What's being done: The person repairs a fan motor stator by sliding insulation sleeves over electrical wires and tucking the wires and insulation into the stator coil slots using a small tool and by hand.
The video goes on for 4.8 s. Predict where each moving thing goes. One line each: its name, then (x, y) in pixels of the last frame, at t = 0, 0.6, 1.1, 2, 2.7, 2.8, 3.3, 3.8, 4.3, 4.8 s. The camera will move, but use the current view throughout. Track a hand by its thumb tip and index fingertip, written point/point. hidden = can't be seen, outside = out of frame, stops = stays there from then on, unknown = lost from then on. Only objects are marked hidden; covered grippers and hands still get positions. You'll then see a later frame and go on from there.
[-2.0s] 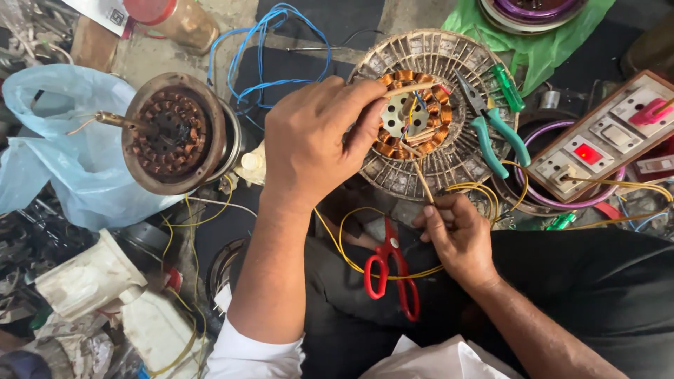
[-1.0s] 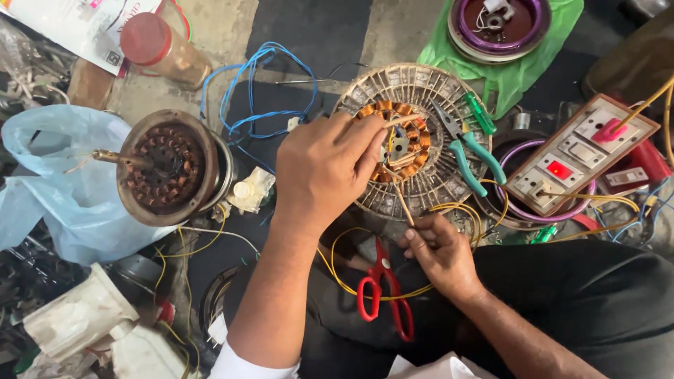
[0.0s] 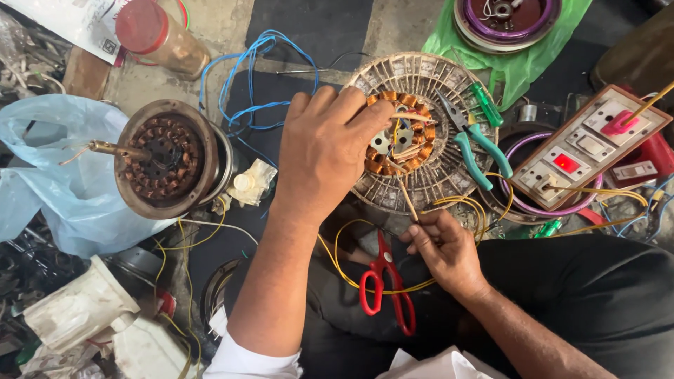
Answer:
beige-sleeved test probe lead: (406, 116) (406, 116) (406, 116) (406, 115) (412, 115) (410, 109) (411, 107) (422, 101) stops
beige-sleeved test probe lead: (408, 200) (408, 199) (408, 201) (408, 200) (408, 200) (409, 200) (403, 202) (415, 205) (442, 202) (432, 203)
right hand: (413, 231)/(416, 228) (414, 230)/(416, 226) (412, 231)/(415, 226) (415, 230)/(418, 227) (416, 229)/(418, 226) (416, 229)/(418, 226) (411, 231)/(413, 227) (420, 230)/(422, 228) (446, 231)/(446, 219) (438, 229)/(437, 220)

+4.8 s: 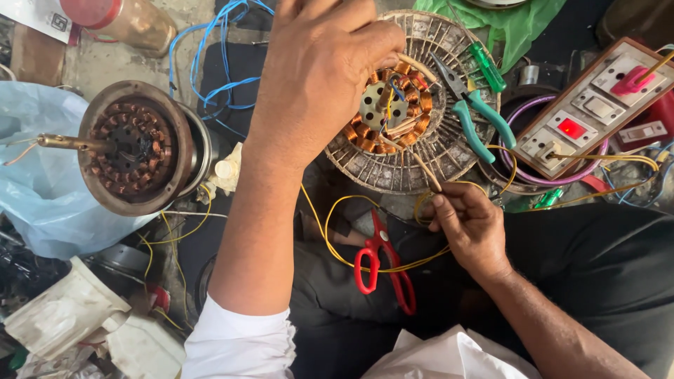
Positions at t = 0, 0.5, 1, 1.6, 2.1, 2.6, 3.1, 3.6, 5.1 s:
beige-sleeved test probe lead: (417, 64) (417, 67) (415, 65) (415, 66) (414, 67) (419, 67) (409, 74) (402, 83) (409, 79)
beige-sleeved test probe lead: (429, 174) (433, 172) (433, 178) (428, 183) (446, 173) (446, 173) (449, 178) (423, 178) (425, 176)
left hand: (392, 54)/(385, 52) (391, 56)/(385, 56) (393, 57)/(384, 56) (394, 56)/(389, 53) (392, 56)/(387, 54) (395, 57)/(387, 57) (387, 63)/(379, 56) (392, 65)/(366, 64) (388, 62)/(377, 59)
right hand: (436, 201)/(435, 191) (441, 198)/(437, 190) (444, 203)/(440, 196) (439, 208)/(436, 201) (457, 198)/(452, 191) (455, 197)/(449, 192) (448, 208)/(445, 210) (422, 206)/(426, 207) (422, 204)/(421, 204)

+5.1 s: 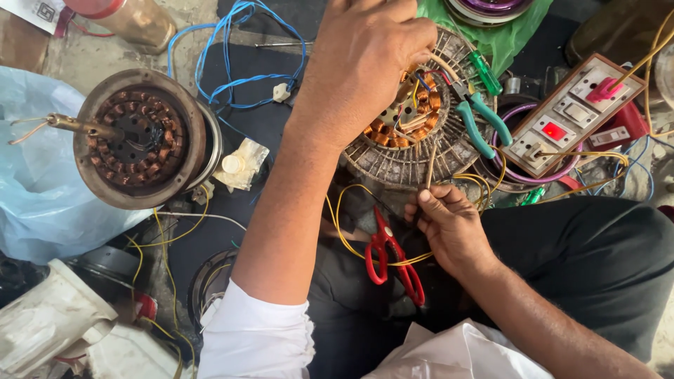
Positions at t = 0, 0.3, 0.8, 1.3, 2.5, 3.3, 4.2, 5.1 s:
beige-sleeved test probe lead: (431, 167) (429, 167) (418, 170) (417, 171) (418, 172) (422, 172) (424, 171) (428, 171)

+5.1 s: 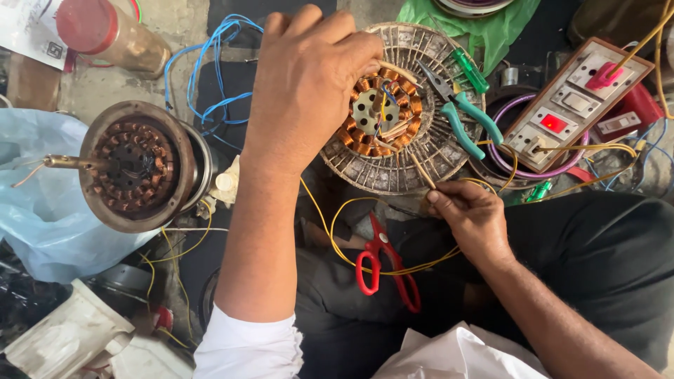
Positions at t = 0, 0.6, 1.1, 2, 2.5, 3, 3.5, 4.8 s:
beige-sleeved test probe lead: (424, 173) (415, 179) (413, 184) (409, 183) (409, 183) (410, 183) (411, 181) (423, 151)
right hand: (434, 196)/(433, 189) (428, 203)/(429, 196) (426, 207)/(426, 199) (423, 207)/(422, 200) (423, 207)/(422, 200) (423, 207)/(424, 200) (424, 206)/(424, 199) (450, 153)/(439, 143)

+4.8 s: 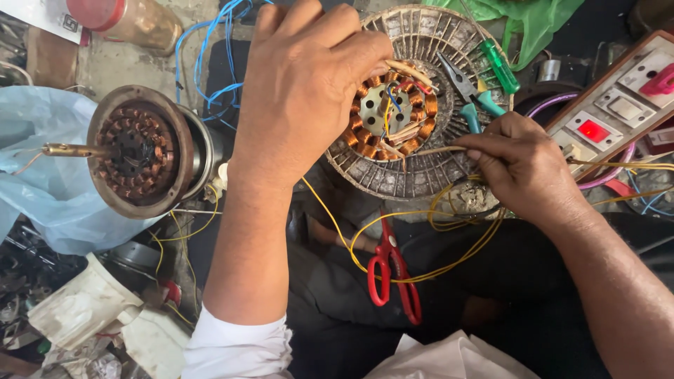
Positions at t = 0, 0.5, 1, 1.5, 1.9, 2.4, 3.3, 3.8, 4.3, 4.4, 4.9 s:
beige-sleeved test probe lead: (409, 71) (409, 75) (407, 75) (411, 74) (387, 42) (315, 85) (245, 127) (258, 128) (250, 130) stops
beige-sleeved test probe lead: (440, 149) (438, 152) (435, 153) (436, 153) (454, 153) (528, 153) (282, 143) (291, 144) (288, 147) stops
left hand: (370, 62)/(372, 62) (376, 66)/(379, 60) (374, 65)/(380, 60) (374, 61)/(375, 63) (353, 50)/(351, 32) (220, 47)/(237, 53) (273, 150)/(279, 150) (284, 151)/(289, 149) (279, 154)/(285, 153) stops
right hand: (472, 154)/(460, 142) (469, 157)/(455, 144) (466, 157)/(454, 145) (467, 159)/(454, 145) (481, 165)/(474, 149) (517, 191)/(524, 175) (424, 142)/(424, 132) (411, 130)/(412, 134) (430, 133)/(427, 133) (425, 139)/(425, 133) (416, 133)/(416, 133)

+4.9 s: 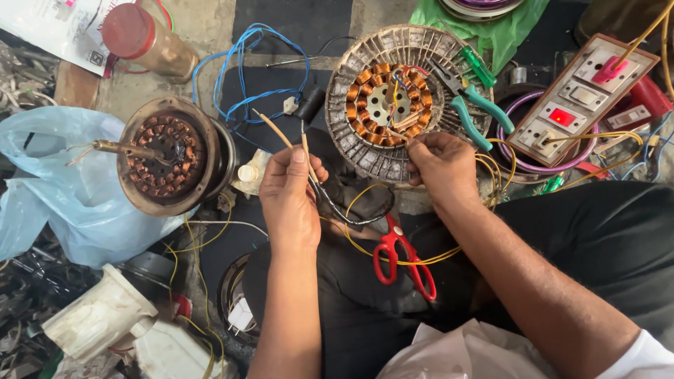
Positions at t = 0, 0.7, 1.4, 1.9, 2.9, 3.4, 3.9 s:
beige-sleeved test probe lead: (275, 130) (341, 138) (388, 39) (389, 65) (268, 122) (325, 68) (331, 71)
beige-sleeved test probe lead: (305, 147) (411, 170) (413, 176) (414, 173) (280, 112) (306, 71) (315, 71)
green-handled tester screwdriver: (475, 63) (475, 63) (475, 63) (475, 63) (475, 63) (567, 21) (519, 64)
left hand: (298, 153)/(303, 154) (356, 167)/(358, 163) (364, 49)/(356, 47) (367, 73)/(360, 68) (293, 138)/(306, 137) (317, 88)/(320, 91) (323, 91)/(320, 93)
right hand: (412, 143)/(411, 144) (414, 213)/(413, 203) (421, 206)/(417, 199) (422, 206)/(418, 200) (481, 105)/(490, 90) (564, 45)/(567, 33) (519, 61)/(499, 77)

